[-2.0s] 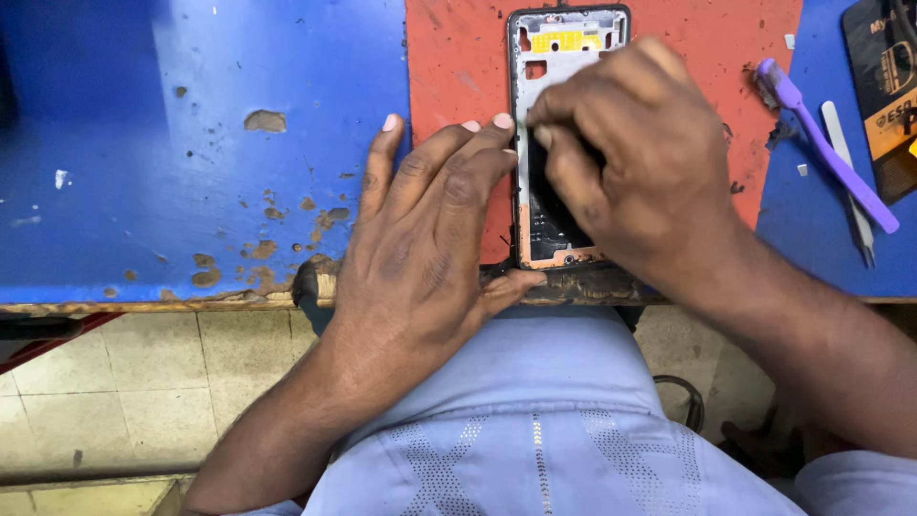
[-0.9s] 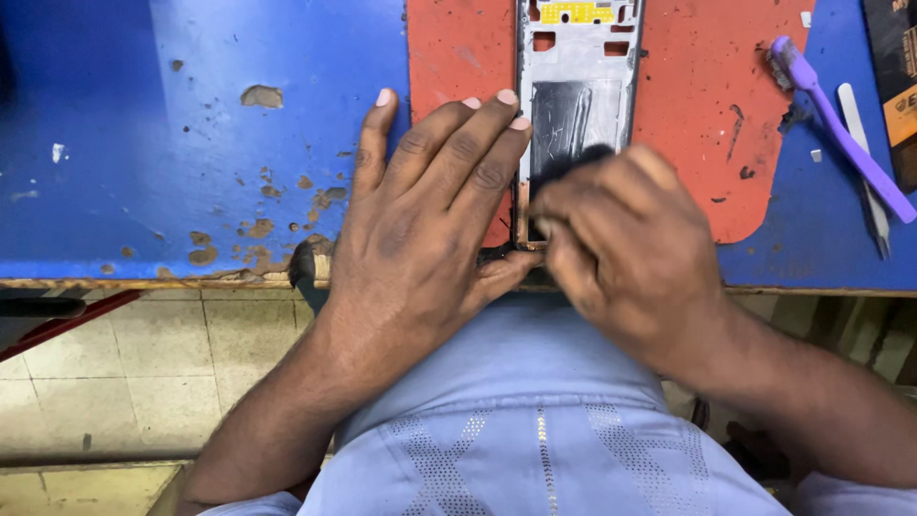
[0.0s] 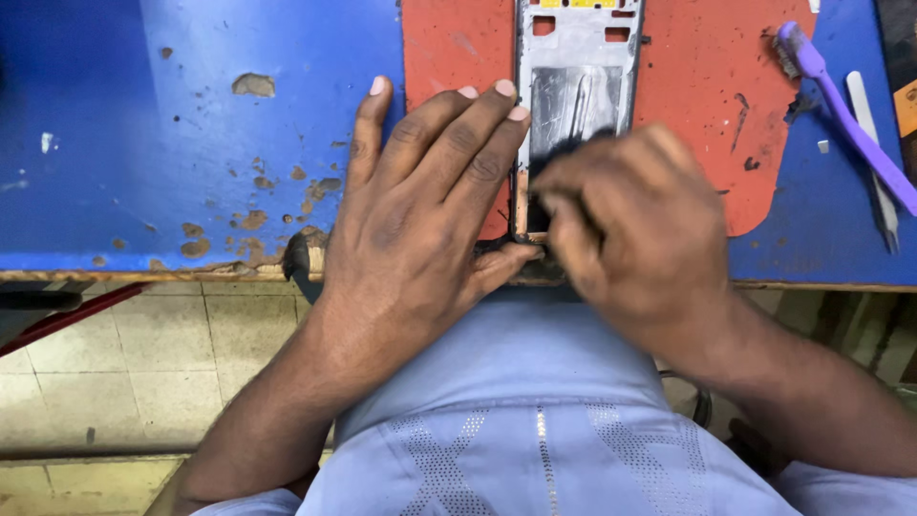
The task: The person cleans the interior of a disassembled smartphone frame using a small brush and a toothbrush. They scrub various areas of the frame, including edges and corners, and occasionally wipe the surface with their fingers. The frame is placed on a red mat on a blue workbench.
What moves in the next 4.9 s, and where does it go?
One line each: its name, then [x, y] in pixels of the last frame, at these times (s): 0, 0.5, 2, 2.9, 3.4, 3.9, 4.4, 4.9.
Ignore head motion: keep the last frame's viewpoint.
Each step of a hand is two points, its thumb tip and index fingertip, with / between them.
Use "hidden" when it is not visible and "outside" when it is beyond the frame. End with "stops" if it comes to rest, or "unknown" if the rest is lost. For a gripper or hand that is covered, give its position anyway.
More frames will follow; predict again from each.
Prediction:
smartphone frame: [576, 102] [574, 104] [574, 108] [570, 104] [570, 104] [560, 98] [545, 138] [549, 134]
purple toothbrush: [851, 122] [851, 122] [851, 122] [851, 122] [851, 122] [888, 94] [598, 118] [699, 83]
small metal blade: [531, 210] [525, 247] [532, 249] [633, 192] [676, 188] stops
left hand: [526, 268]/[518, 114] [522, 264]/[516, 116] [517, 265]/[519, 114] [511, 268]/[514, 253] [435, 147]/[408, 126] [533, 222]/[542, 88] [489, 235]/[439, 33] [497, 241]/[458, 30]
right hand: [561, 202]/[558, 192] [545, 251]/[535, 228] [552, 269]/[532, 229] [647, 180]/[664, 177] [779, 140]/[786, 127] [875, 131]/[880, 100] [554, 154]/[538, 128] [716, 120]/[719, 110]

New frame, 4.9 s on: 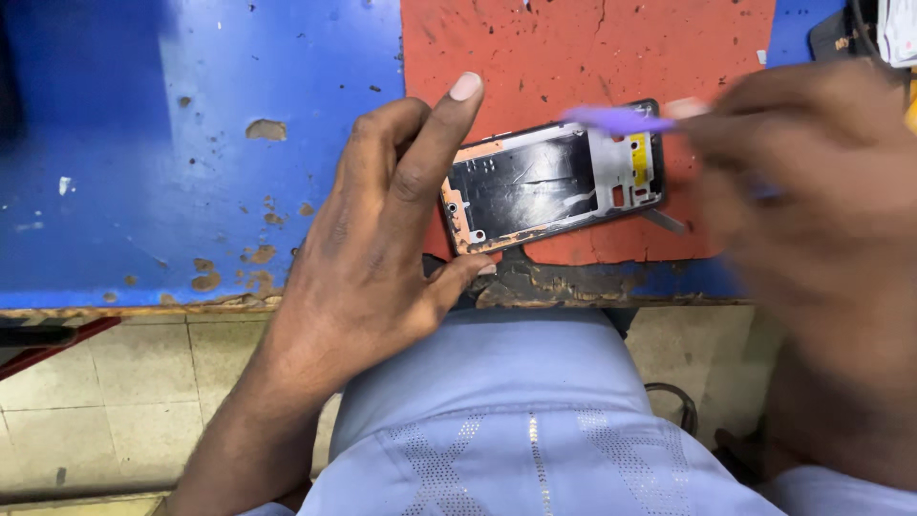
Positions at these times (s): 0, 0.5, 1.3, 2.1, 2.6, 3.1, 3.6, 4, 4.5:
smartphone frame: [552, 178] [562, 175] [566, 173] [562, 178] [566, 180] [556, 185] [540, 177] [530, 184] [547, 179]
purple toothbrush: [685, 129] [724, 143] [795, 114] [763, 243] [846, 181] [793, 169] [788, 181] stops
small metal blade: [662, 219] [662, 219] [662, 219] [662, 219] [662, 219] [662, 219] [642, 226] [695, 228] [559, 308]
left hand: [498, 271]/[469, 87] [502, 269]/[471, 82] [499, 263]/[483, 91] [498, 267]/[471, 109] [501, 265]/[480, 102] [493, 275]/[485, 126] [472, 262]/[446, 127] [466, 268]/[442, 137] [511, 317]/[520, 309]
right hand: [699, 158]/[702, 150] [742, 178]/[731, 157] [789, 152]/[760, 128] [759, 232]/[748, 218] [827, 187]/[818, 174] [762, 172]/[772, 152] [646, 239]/[672, 234] [707, 232]/[717, 224] [580, 318]/[608, 310]

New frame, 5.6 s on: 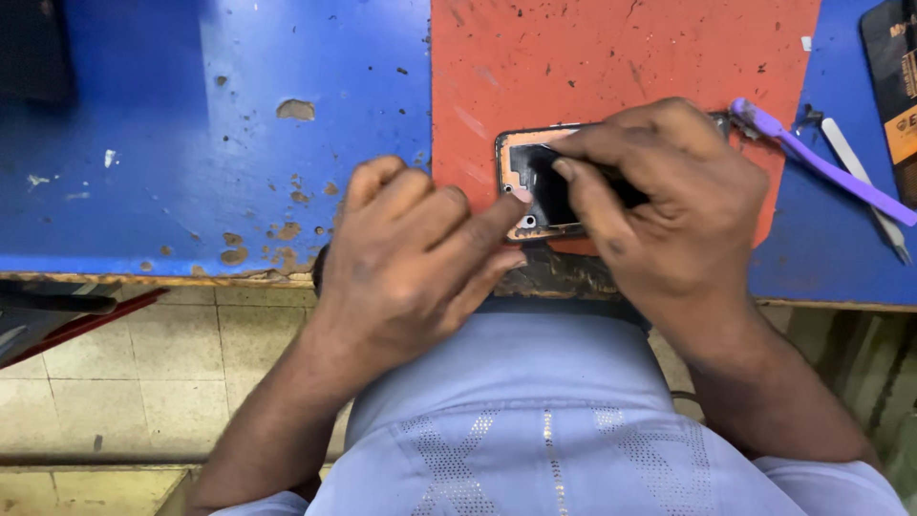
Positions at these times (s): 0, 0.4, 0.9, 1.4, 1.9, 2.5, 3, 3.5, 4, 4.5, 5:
small metal blade: [562, 155] [546, 160] [550, 159] [549, 164] [539, 171] [539, 161] [534, 165] hidden hidden hidden hidden
left hand: [517, 256]/[518, 196] [512, 262]/[526, 212] [516, 258]/[528, 219] [513, 261]/[529, 221] [511, 262]/[528, 222] [510, 260]/[528, 217] [509, 265]/[526, 223] [512, 263]/[523, 228] stops
right hand: [576, 159]/[574, 141] [537, 161]/[537, 144] [542, 159]/[544, 143] [548, 163]/[547, 146] [540, 170]/[540, 154] [536, 163]/[537, 151] [536, 165]/[537, 157] [530, 181]/[529, 162] [534, 166]/[530, 153] [532, 166]/[536, 163] [536, 154]/[541, 151]

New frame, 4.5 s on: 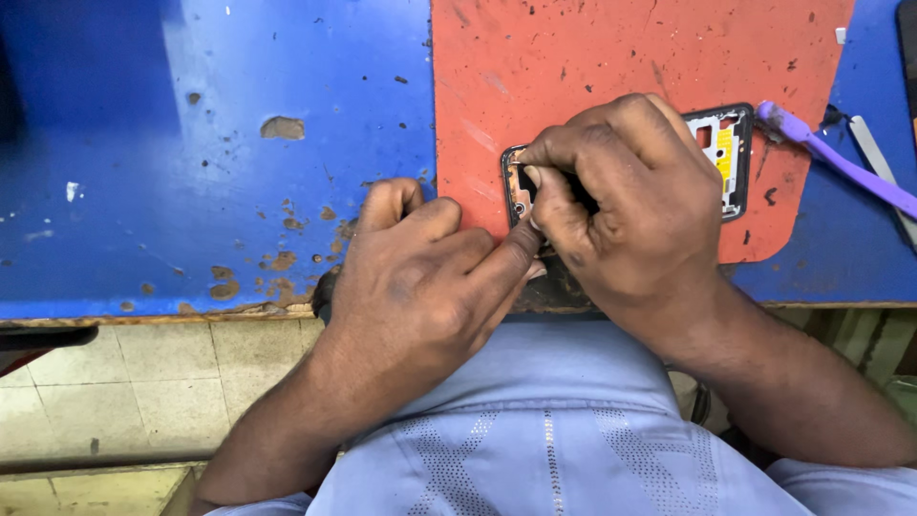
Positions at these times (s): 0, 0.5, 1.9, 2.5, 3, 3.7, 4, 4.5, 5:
left hand: [521, 263]/[528, 239] [527, 272]/[530, 233] [522, 268]/[523, 245] [518, 262]/[531, 229] [532, 269]/[494, 209] [526, 264]/[481, 128] [522, 278]/[481, 121] stops
right hand: [543, 164]/[549, 161] [548, 151]/[555, 148] [540, 175]/[541, 164] [547, 176]/[543, 160] [542, 185]/[540, 167] [546, 221]/[543, 198] [545, 201]/[543, 184] [543, 210]/[543, 195] [544, 219]/[539, 203]

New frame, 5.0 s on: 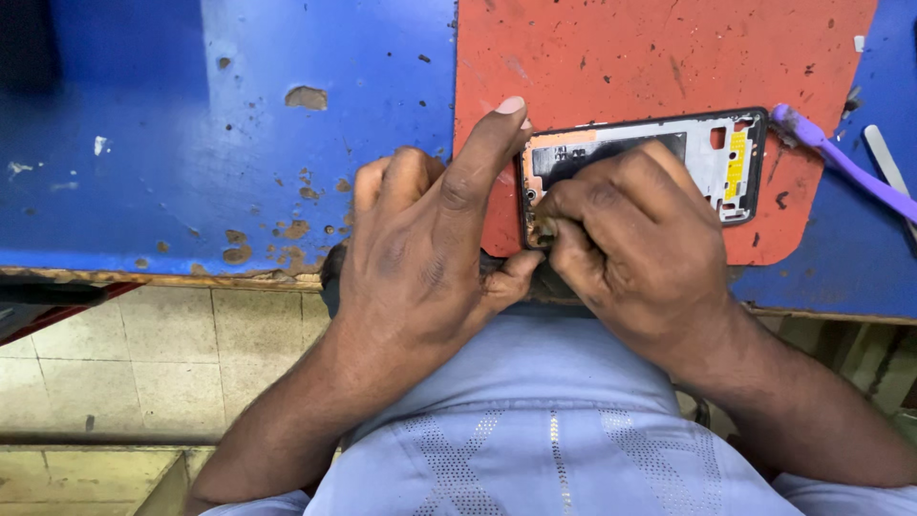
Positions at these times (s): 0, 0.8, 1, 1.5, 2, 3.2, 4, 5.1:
smartphone frame: [642, 178] [637, 180] [638, 180] [634, 181] [638, 180] [640, 182] [646, 186] [657, 189]
purple toothbrush: [858, 173] [858, 173] [858, 173] [858, 173] [858, 173] [858, 173] [858, 173] outside
small metal blade: hidden hidden hidden hidden hidden hidden [648, 219] [783, 209]
left hand: [534, 272]/[504, 113] [529, 274]/[498, 110] [533, 274]/[497, 113] [527, 275]/[500, 110] [533, 272]/[505, 107] [530, 276]/[504, 115] [522, 272]/[532, 149] [565, 276]/[608, 150]
right hand: [557, 219]/[553, 203] [560, 248]/[548, 221] [553, 249]/[540, 226] [561, 208]/[557, 190] [558, 198]/[556, 184] [558, 239]/[548, 221] [658, 213]/[672, 204] [853, 193]/[876, 163]

